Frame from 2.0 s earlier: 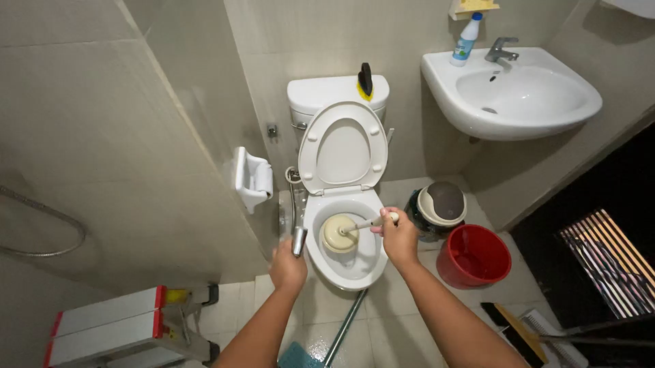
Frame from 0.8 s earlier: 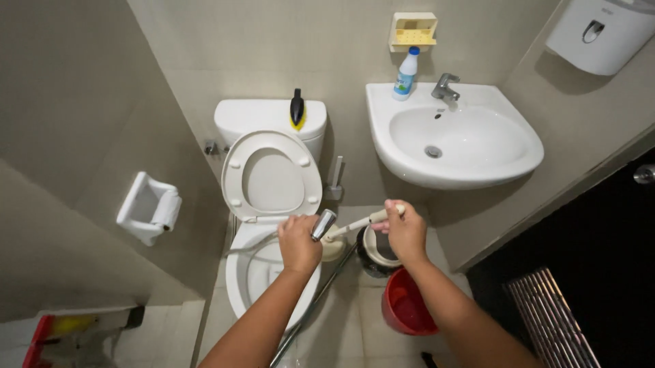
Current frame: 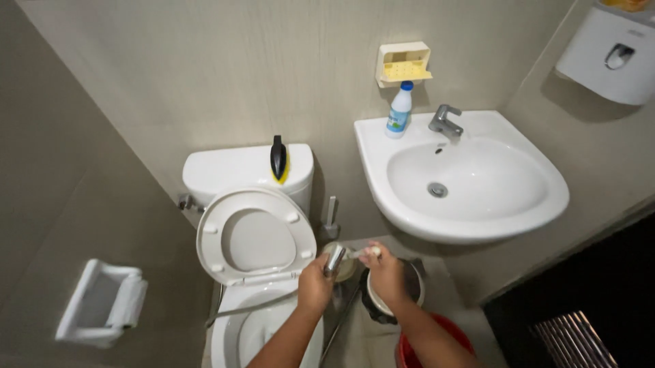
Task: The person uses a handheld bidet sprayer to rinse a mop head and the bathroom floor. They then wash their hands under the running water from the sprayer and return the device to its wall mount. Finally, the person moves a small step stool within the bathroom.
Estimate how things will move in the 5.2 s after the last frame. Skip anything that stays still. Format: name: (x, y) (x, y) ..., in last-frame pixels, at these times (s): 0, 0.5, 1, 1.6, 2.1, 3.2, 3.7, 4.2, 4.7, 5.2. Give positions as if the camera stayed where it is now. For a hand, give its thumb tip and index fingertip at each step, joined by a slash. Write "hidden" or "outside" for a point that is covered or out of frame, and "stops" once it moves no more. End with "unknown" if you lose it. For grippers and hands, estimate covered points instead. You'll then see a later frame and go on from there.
cream toilet plunger: (350, 257) (353, 252) (359, 230) (350, 222) hidden hidden hidden (346, 251) stops
chrome handheld bidet sprayer: (334, 261) (343, 241) (353, 234) (338, 223) (338, 228) (329, 230) (303, 251) (287, 283) (288, 342) outside
left hand: (334, 268)/(333, 260) (349, 251)/(342, 240) (354, 243)/(347, 233) (335, 233)/(333, 222) (336, 239)/(334, 226) (327, 242)/(325, 230) (305, 258)/(301, 245) (287, 290)/(288, 275) (292, 352)/(295, 340) outside
right hand: (369, 251)/(368, 244) (359, 231)/(358, 227) (359, 222)/(359, 219) (349, 216)/(348, 212) (349, 222)/(357, 205) (342, 233)/(342, 211) (317, 258)/(326, 215) (297, 292)/(300, 239) (301, 342)/(310, 280) outside/(323, 354)

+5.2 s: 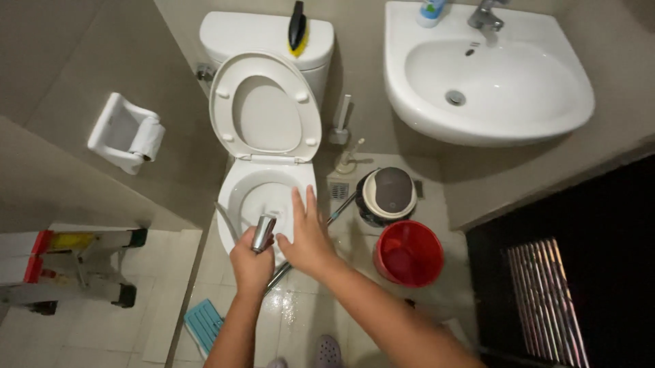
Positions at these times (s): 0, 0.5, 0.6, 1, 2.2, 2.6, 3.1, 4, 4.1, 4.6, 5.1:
chrome handheld bidet sprayer: (263, 233) (239, 260) (224, 272) (160, 303) (158, 349) (148, 360) (118, 330) (85, 338) (97, 339) (109, 324) (135, 327)
left hand: (266, 244)/(268, 232) (244, 271)/(244, 259) (229, 284)/(233, 274) (164, 313)/(167, 310) (154, 365)/(164, 352) outside/(155, 363) (113, 344)/(122, 332) (76, 354)/(92, 340) (85, 355)/(104, 337) (108, 335)/(115, 322) (139, 336)/(137, 326)
right hand: (278, 238)/(298, 187) (247, 279)/(251, 242) (224, 297)/(223, 266) (132, 354)/(131, 318) outside outside outside/(106, 349) (135, 361)/(151, 336) (176, 357)/(190, 334) (178, 361)/(200, 342) (219, 337)/(239, 319)

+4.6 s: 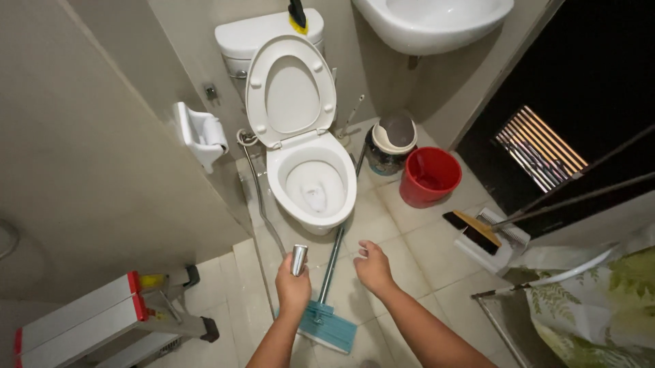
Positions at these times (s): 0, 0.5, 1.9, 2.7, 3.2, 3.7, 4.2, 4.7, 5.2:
chrome handheld bidet sprayer: (299, 260) (317, 252) (350, 208) (338, 209) (343, 215) (355, 220) stops
teal flat mop with steel pole: (336, 250) (336, 250) (336, 250) (336, 250) (336, 250) (336, 250) (336, 250) (348, 213) (348, 213)
left hand: (305, 267)/(302, 256) (326, 253)/(317, 252) (355, 204)/(350, 207) (347, 205)/(338, 213) (350, 213)/(340, 216) (357, 225)/(352, 222) stops
right hand: (358, 260)/(361, 242) (367, 236)/(370, 219) (370, 203)/(368, 185) (350, 219)/(357, 200) (351, 227)/(352, 207) (348, 231)/(350, 210) (343, 246)/(340, 230) (341, 234)/(340, 229) (349, 225)/(348, 227)

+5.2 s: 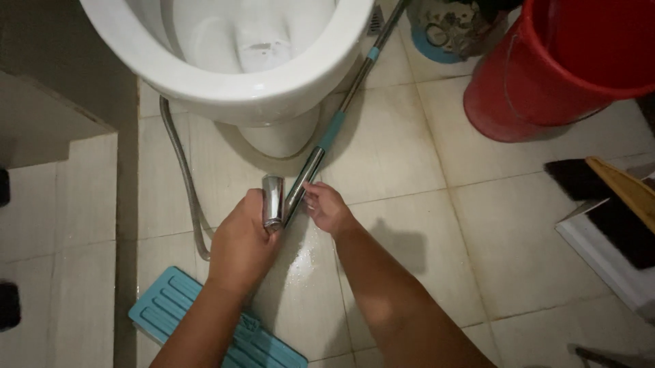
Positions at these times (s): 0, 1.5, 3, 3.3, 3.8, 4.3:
chrome handheld bidet sprayer: (272, 202) outside hidden hidden hidden hidden
teal flat mop with steel pole: (315, 158) (374, 59) hidden hidden hidden hidden
left hand: (277, 223)/(265, 209) outside unknown
right hand: (306, 183)/(307, 185) (321, 111)/(321, 109) unknown

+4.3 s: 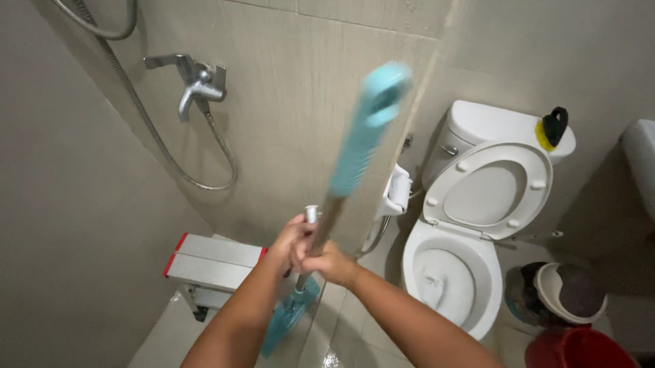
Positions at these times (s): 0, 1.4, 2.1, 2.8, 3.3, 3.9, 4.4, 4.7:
chrome handheld bidet sprayer: (312, 215) (314, 211) (340, 214) (356, 212) stops
teal flat mop with steel pole: (324, 227) (321, 228) (326, 216) (306, 188) (319, 197) (299, 201) (308, 189) (315, 187)
left hand: (315, 224)/(318, 216) (300, 201)/(320, 209) (333, 216)/(309, 200) (327, 190)/(288, 182) (330, 185)/(323, 198) (317, 195)/(306, 204) (334, 189)/(297, 169) (333, 184)/(292, 160)
right hand: (303, 270)/(312, 268) (312, 234)/(315, 221) (331, 218)/(344, 214) (346, 215)/(360, 212) stops

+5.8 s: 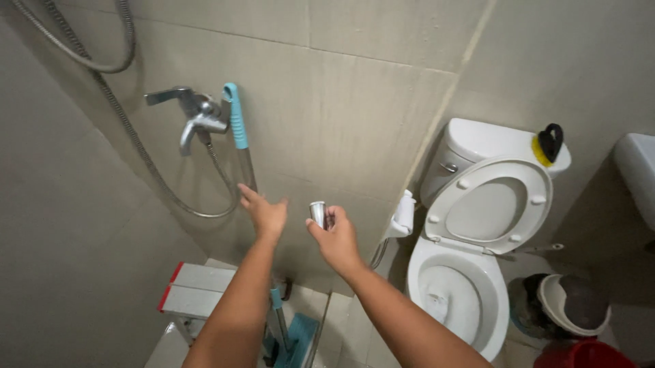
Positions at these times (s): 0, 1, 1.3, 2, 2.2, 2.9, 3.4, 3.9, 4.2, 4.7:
chrome handheld bidet sprayer: (318, 215) (352, 230) (421, 281) outside outside outside outside outside outside outside
left hand: (286, 199)/(235, 185) (329, 248)/(332, 231) (407, 321)/(406, 278) outside outside outside outside outside outside outside
right hand: (309, 221)/(320, 219) (343, 232)/(351, 229) (414, 281)/(419, 284) outside outside outside outside outside outside outside

